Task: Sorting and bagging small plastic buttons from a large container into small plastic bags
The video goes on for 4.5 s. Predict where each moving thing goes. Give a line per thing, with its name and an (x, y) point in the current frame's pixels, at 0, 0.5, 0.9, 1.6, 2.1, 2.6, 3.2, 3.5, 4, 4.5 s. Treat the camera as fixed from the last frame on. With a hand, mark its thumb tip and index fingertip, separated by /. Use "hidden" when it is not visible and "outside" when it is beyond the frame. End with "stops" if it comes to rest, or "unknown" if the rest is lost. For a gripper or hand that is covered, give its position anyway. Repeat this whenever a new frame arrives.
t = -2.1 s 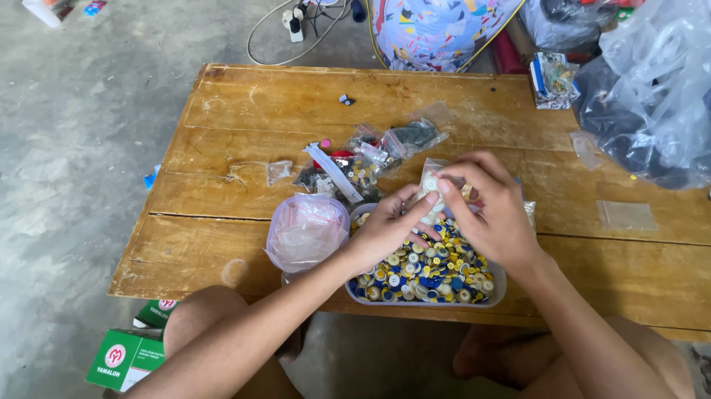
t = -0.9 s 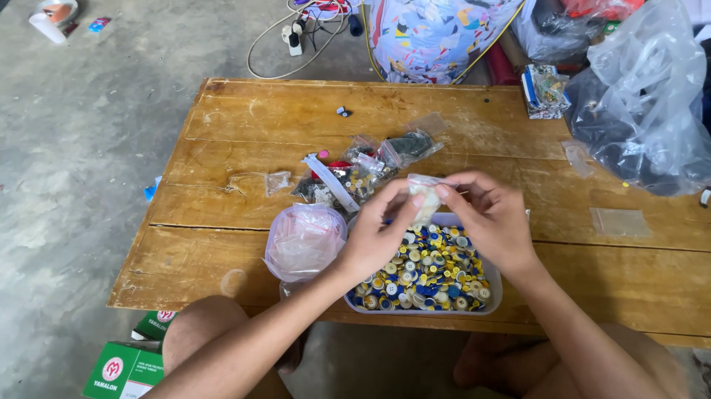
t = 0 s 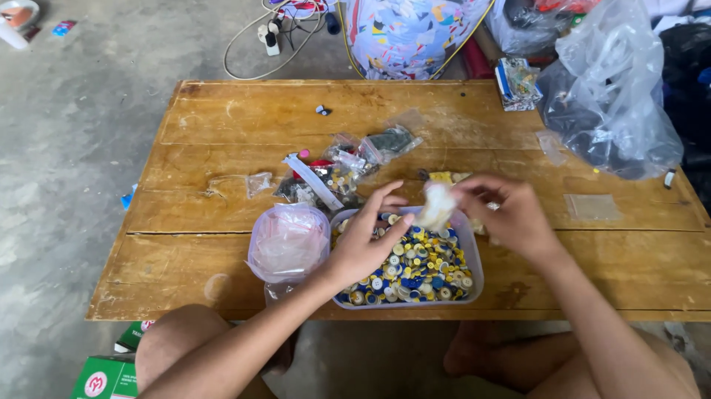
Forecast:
small zip bag full of white buttons: (437, 207) (507, 183) (505, 188) (501, 198) stops
small clear zip bag: hidden hidden hidden hidden hidden hidden (301, 228) (342, 226) (379, 228) (376, 221)
left hand: (411, 217)/(401, 184) (416, 289)/(411, 259) (388, 272)/(400, 248) (370, 251)/(369, 243) (318, 248)/(319, 216) (294, 292)/(306, 258) (306, 232)/(311, 232) (337, 213)/(349, 208) (318, 279)/(312, 238) (297, 284)/(303, 264)
right hand: (456, 198)/(456, 189) (520, 178)/(525, 178) (495, 199)/(496, 206) (396, 255)/(405, 256) (378, 258)/(385, 256) (376, 261)/(381, 261) (381, 262)/(383, 260) (364, 260)/(360, 241) (385, 238)/(375, 237) (385, 237)/(376, 235)

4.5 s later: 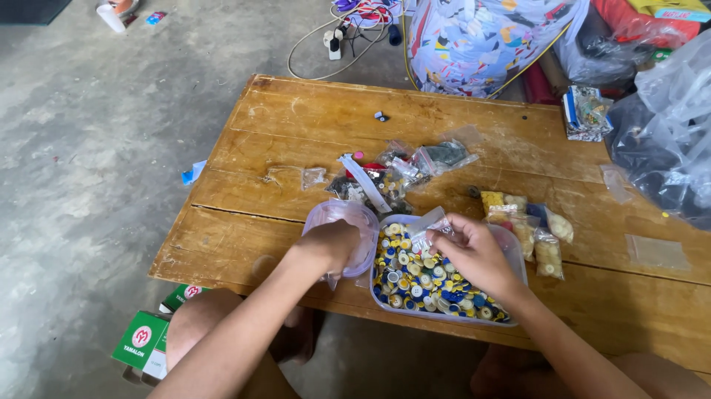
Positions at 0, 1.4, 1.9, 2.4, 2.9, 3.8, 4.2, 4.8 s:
crumpled empty clear zip bag: (331, 278) (354, 228) hidden hidden hidden hidden hidden hidden
left hand: (337, 277)/(345, 260) (351, 221)/(356, 213) (351, 241)/(347, 236) (356, 218)/(360, 221) (426, 223)/(429, 226) (443, 213)/(451, 210) (458, 200)/(462, 227) (458, 221)/(461, 227)
right hand: (435, 245)/(426, 242) (434, 236)/(425, 232) (435, 239)/(426, 234) (431, 243)/(432, 231) (445, 225)/(441, 223) (458, 220)/(449, 214) (452, 228)/(451, 222) (461, 234)/(454, 237)

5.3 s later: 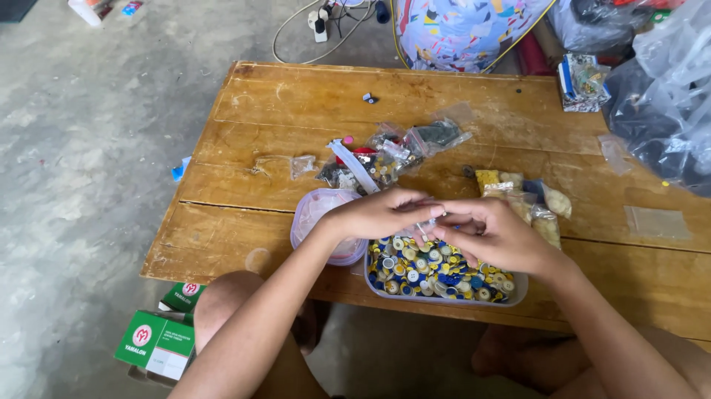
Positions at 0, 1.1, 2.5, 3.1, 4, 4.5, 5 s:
small clear zip bag: (420, 228) (406, 225) (415, 208) (414, 206) (415, 209) (420, 210) (413, 182)
left hand: (444, 212)/(445, 225) (416, 208)/(415, 219) (419, 225)/(426, 200) (425, 223)/(430, 192) (422, 226)/(425, 197) (432, 229)/(430, 203) (426, 183)/(426, 181)
right hand: (441, 236)/(420, 207) (429, 265)/(435, 236) (447, 238)/(432, 230) (443, 240)/(437, 242) (440, 235)/(435, 240) (444, 207)/(440, 192) (447, 215)/(438, 206)

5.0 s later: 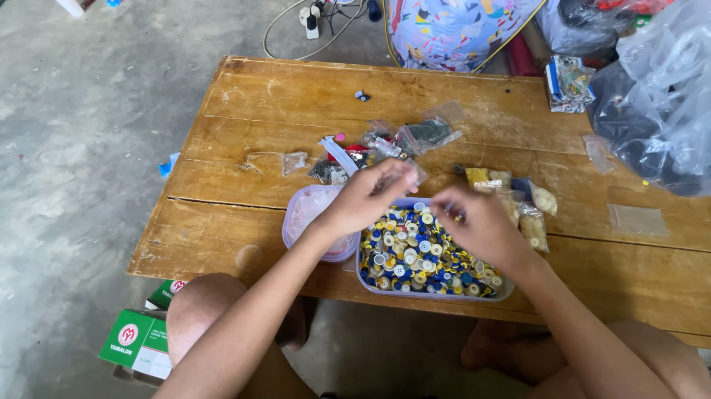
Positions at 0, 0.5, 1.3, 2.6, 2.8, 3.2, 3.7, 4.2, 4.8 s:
small clear zip bag: (404, 177) (393, 177) (396, 180) (413, 200) (430, 176) (441, 178) (441, 179) (430, 184) (390, 181)
left hand: (417, 178)/(416, 176) (397, 154)/(414, 166) (397, 159)/(412, 169) (424, 175)/(433, 190) (421, 196)/(420, 173) (419, 201)/(417, 169) (419, 200)/(419, 166) (420, 188)/(417, 185) (383, 142)/(416, 179)
right hand: (437, 211)/(428, 202) (421, 246)/(414, 234) (413, 257)/(409, 249) (432, 198)/(427, 195) (458, 179)/(452, 183) (440, 199)/(433, 188) (446, 204)/(432, 190) (451, 192)/(438, 184) (447, 223)/(445, 217)

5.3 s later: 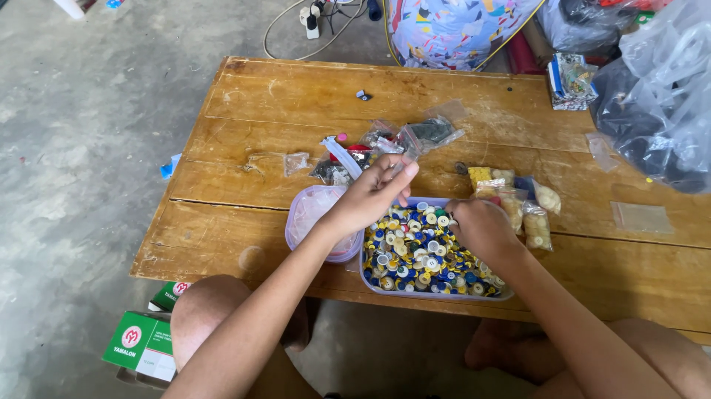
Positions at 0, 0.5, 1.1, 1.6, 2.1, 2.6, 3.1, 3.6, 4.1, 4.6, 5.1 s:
small clear zip bag: (398, 164) (410, 190) (421, 207) (420, 210) (409, 207) (397, 227) (395, 229) (433, 174) (435, 167) (429, 171) (419, 171)
small white button: hidden (454, 218) (461, 200) (445, 204) (451, 199) hidden hidden hidden hidden hidden hidden
left hand: (414, 168)/(412, 168) (426, 208)/(422, 182) (426, 226)/(429, 197) (432, 229)/(429, 200) (425, 204)/(416, 206) (422, 197)/(422, 222) (423, 202)/(427, 229) (410, 180)/(409, 168) (412, 169)/(414, 150) (413, 176)/(415, 161) (408, 178)/(413, 163)
right hand: (453, 229)/(453, 218) (455, 221)/(450, 214) (461, 213)/(455, 196) (448, 214)/(440, 200) (452, 207)/(448, 193) (458, 205)/(446, 201) (410, 225)/(402, 229) (444, 191)/(437, 196) (444, 187)/(428, 173) (433, 196)/(419, 187) (437, 195)/(428, 192)

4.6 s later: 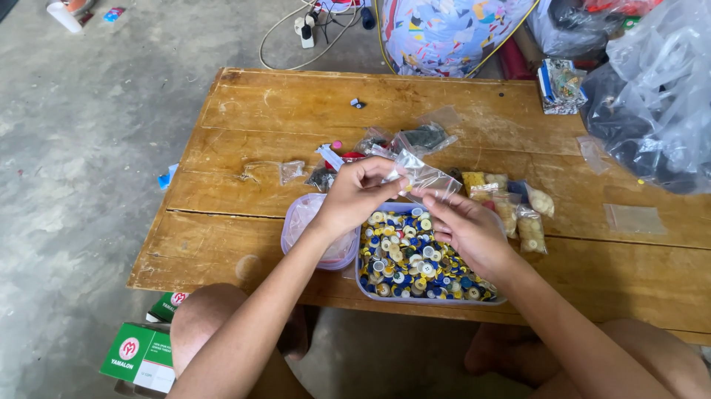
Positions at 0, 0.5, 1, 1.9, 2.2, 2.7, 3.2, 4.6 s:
small clear zip bag: (422, 177) (413, 177) (412, 201) (413, 221) (414, 219) (413, 223) (414, 221) (382, 170)
left hand: (406, 183)/(408, 167) (402, 185)/(407, 170) (413, 234)/(425, 149) (416, 244)/(414, 218) (413, 240)/(412, 215) (415, 242)/(415, 214) (418, 240)/(412, 217) (372, 145)/(399, 164)
right hand: (427, 202)/(414, 193) (431, 201)/(422, 198) (430, 204)/(423, 204) (449, 224)/(428, 203) (444, 227)/(429, 216) (447, 222)/(435, 207) (433, 223)/(428, 202) (430, 238)/(428, 213)

